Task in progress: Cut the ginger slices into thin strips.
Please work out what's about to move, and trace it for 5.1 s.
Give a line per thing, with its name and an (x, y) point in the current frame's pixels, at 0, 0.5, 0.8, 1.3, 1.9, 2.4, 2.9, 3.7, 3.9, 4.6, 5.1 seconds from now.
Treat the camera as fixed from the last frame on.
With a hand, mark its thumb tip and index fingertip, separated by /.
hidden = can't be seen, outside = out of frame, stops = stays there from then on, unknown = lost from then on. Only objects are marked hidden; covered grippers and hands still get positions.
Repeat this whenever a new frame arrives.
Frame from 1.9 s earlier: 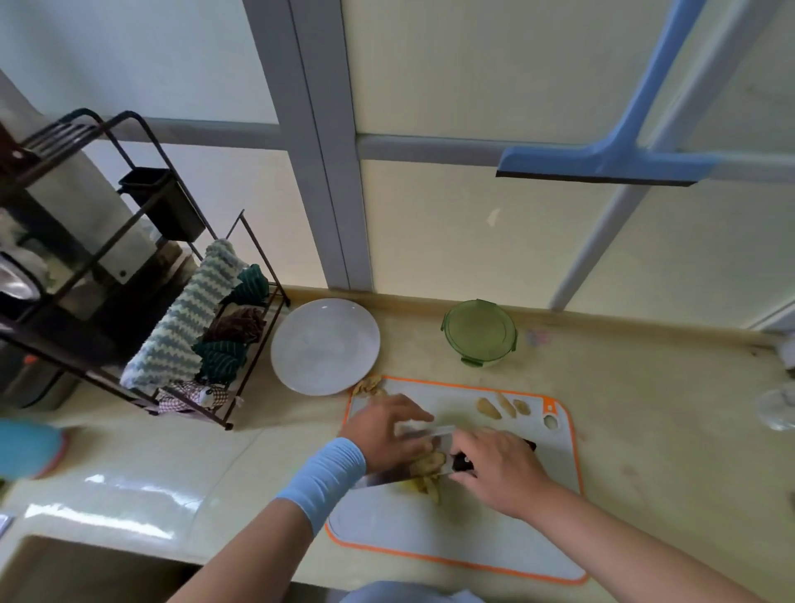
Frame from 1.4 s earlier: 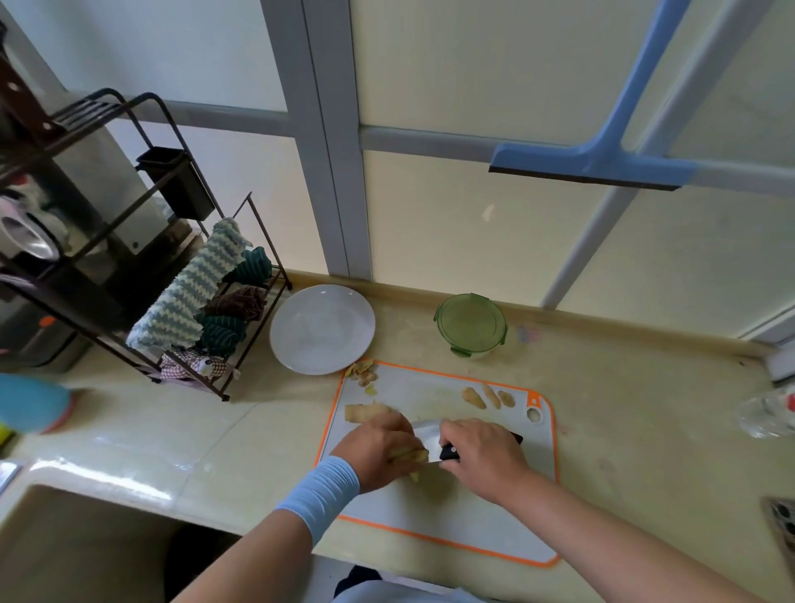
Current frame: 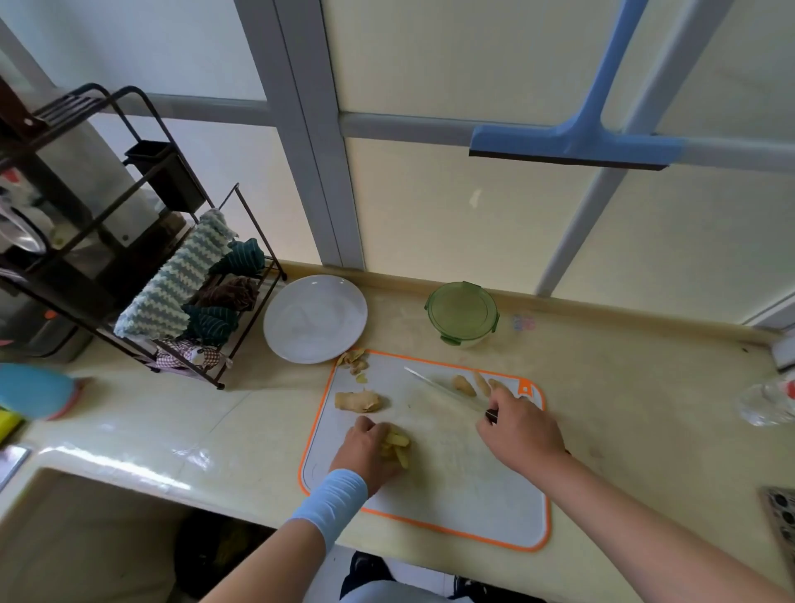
kitchen knife with black handle: (465, 399) (442, 441) (446, 434) (427, 402) (400, 421) (383, 431) (382, 433) (382, 431) (393, 419) (376, 434) (383, 435)
bunch of ginger slices: (395, 445) (418, 416) (417, 414) (418, 386) stops
chunk of ginger root: (358, 402) (363, 401) (361, 403) (363, 439) (371, 450) stops
left hand: (401, 464)/(390, 427) (344, 402)/(362, 388) (352, 410)/(357, 387) (361, 440)/(360, 421) (335, 445)/(344, 430) (357, 459)/(362, 449) (372, 461)/(383, 451) (369, 454)/(380, 452) (371, 451)/(383, 446) (370, 459)/(383, 449) (371, 459)/(382, 449)
right hand: (486, 413)/(494, 408) (472, 447)/(485, 449) (470, 439)/(475, 437) (451, 412)/(457, 416) (421, 434)/(431, 445) (407, 446)/(408, 453) (408, 441)/(402, 433) (412, 439)/(398, 423) (418, 422)/(409, 421) (405, 437)/(390, 427) (415, 439)/(399, 429)

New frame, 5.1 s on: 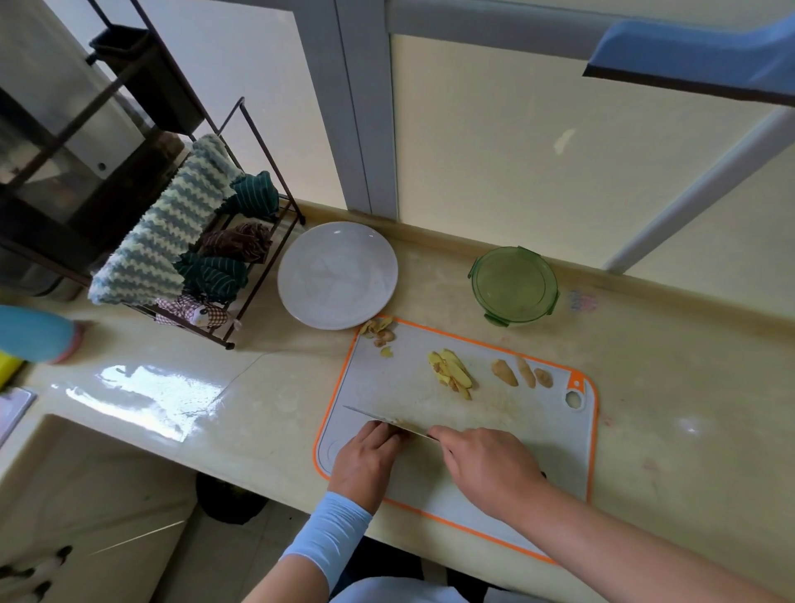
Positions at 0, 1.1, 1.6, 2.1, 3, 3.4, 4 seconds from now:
kitchen knife with black handle: (410, 429) (409, 424) (422, 426) (397, 420) (418, 432) (430, 422) (426, 405)
right hand: (448, 441)/(428, 423) (452, 433)/(437, 429) (460, 438)/(455, 439) (426, 427)/(432, 430) (450, 444)/(460, 448) (458, 430)/(471, 436) (454, 413)/(465, 418)

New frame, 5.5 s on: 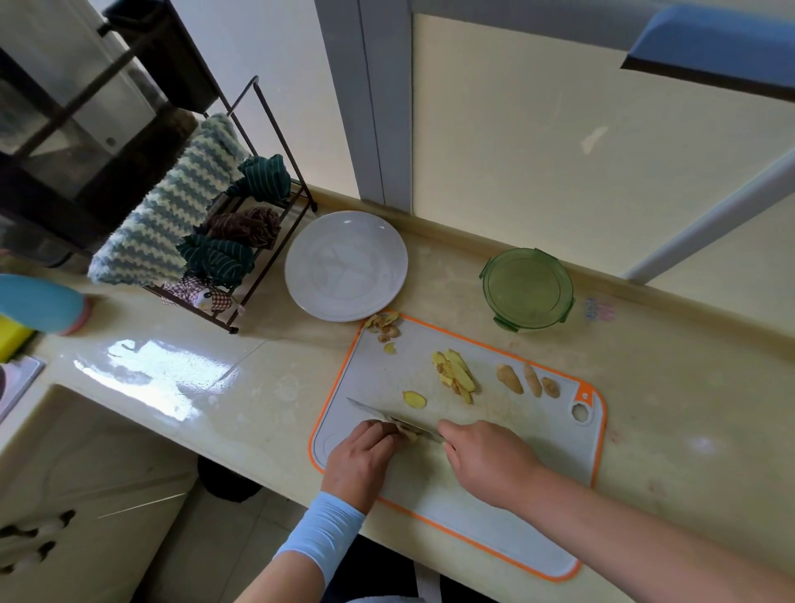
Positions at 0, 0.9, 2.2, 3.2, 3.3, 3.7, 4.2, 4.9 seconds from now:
kitchen knife with black handle: (412, 426) (410, 412) (421, 433) (427, 435) (429, 434) (403, 425) (418, 441) (418, 436)
right hand: (447, 439)/(454, 444) (438, 422)/(446, 430) (455, 444)/(467, 453) (457, 449)/(463, 452) (458, 447)/(466, 453) (432, 432)/(439, 434) (469, 479)/(471, 471) (454, 447)/(463, 457)

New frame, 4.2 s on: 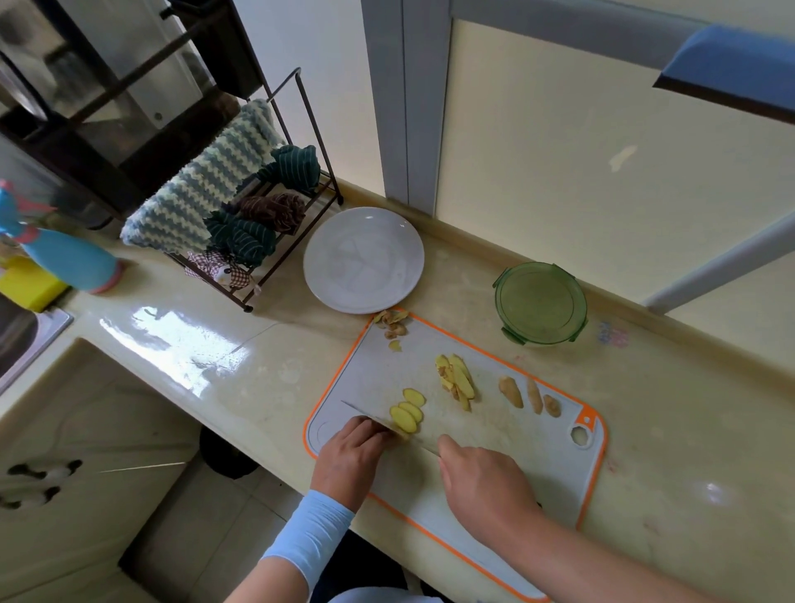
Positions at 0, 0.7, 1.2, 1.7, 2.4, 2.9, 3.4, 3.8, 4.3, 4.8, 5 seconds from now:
kitchen knife with black handle: (410, 439) (410, 433) (415, 436) (411, 433) (400, 426) (389, 413) (390, 429) (407, 439) (403, 433) (409, 434) (395, 426)
right hand: (456, 484)/(459, 476) (444, 450)/(452, 461) (450, 455)/(455, 465) (442, 451)/(448, 462) (428, 446)/(433, 452) (415, 427)/(421, 430) (419, 440)/(422, 439) (463, 511)/(453, 478) (443, 452)/(444, 460) (442, 453)/(447, 463) (429, 444)/(432, 450)

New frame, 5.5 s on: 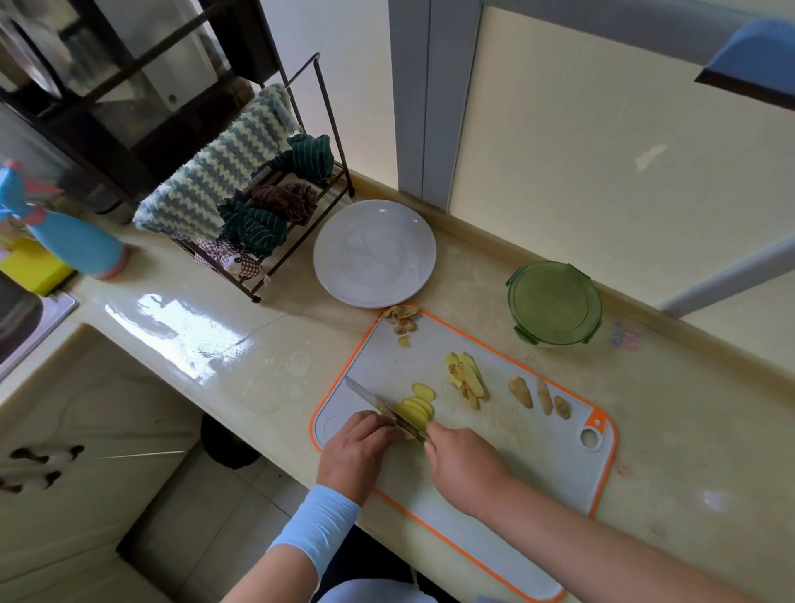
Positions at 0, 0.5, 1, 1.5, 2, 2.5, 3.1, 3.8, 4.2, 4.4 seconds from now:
kitchen knife with black handle: (400, 420) (422, 432) (402, 415) (396, 429) (412, 437) (412, 431) (401, 425) (413, 433) (407, 429) (391, 418)
right hand: (427, 438)/(433, 446) (448, 450)/(454, 459) (429, 427)/(438, 434) (449, 493)/(445, 468) (466, 500)/(459, 477) (459, 455)/(457, 456) (446, 450)/(439, 449) (454, 457)/(454, 462) (439, 447)/(441, 450) (417, 436)/(420, 438)

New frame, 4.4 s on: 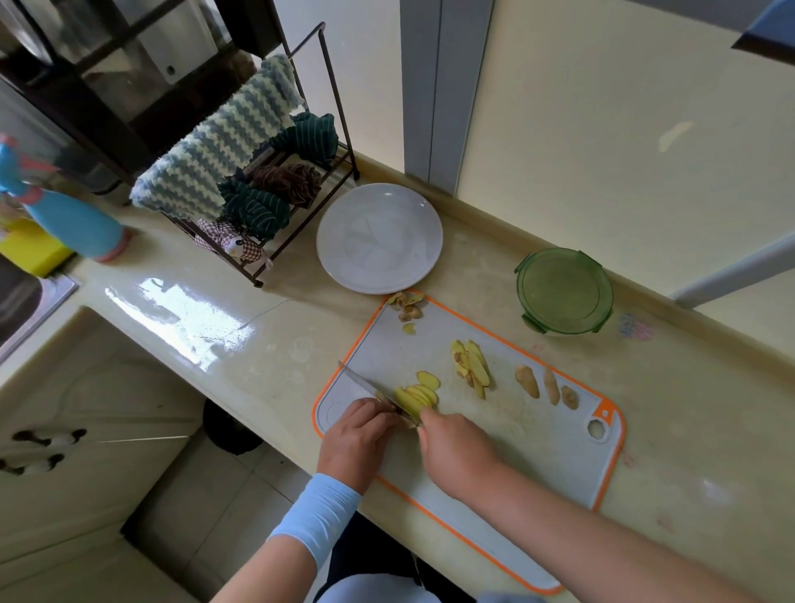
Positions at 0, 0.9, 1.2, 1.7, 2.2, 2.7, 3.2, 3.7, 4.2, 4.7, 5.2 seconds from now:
kitchen knife with black handle: (395, 405) (417, 418) (425, 402) (402, 421) (413, 423) (428, 408) (417, 417) (456, 370) (465, 379) (413, 411) (404, 412)
thin ginger slice: hidden hidden hidden (405, 419) (419, 425) (427, 388) (417, 394) (359, 356) (410, 388) (413, 398) (413, 398)
left hand: (386, 423)/(397, 420) (394, 419)/(402, 420) (390, 418)/(397, 421) (381, 421)/(390, 422) (383, 419)/(391, 416) (388, 408)/(391, 407) (422, 394)/(424, 383) (358, 358)/(364, 351) (418, 395)/(421, 382) (381, 427)/(396, 421) (383, 417)/(394, 418)
right hand: (421, 424)/(424, 426) (445, 435)/(452, 443) (452, 415)/(458, 422) (444, 469)/(443, 449) (472, 491)/(461, 458) (453, 447)/(468, 430) (465, 450)/(461, 433) (483, 394)/(489, 387) (476, 395)/(484, 391) (437, 424)/(430, 408) (431, 428)/(420, 409)

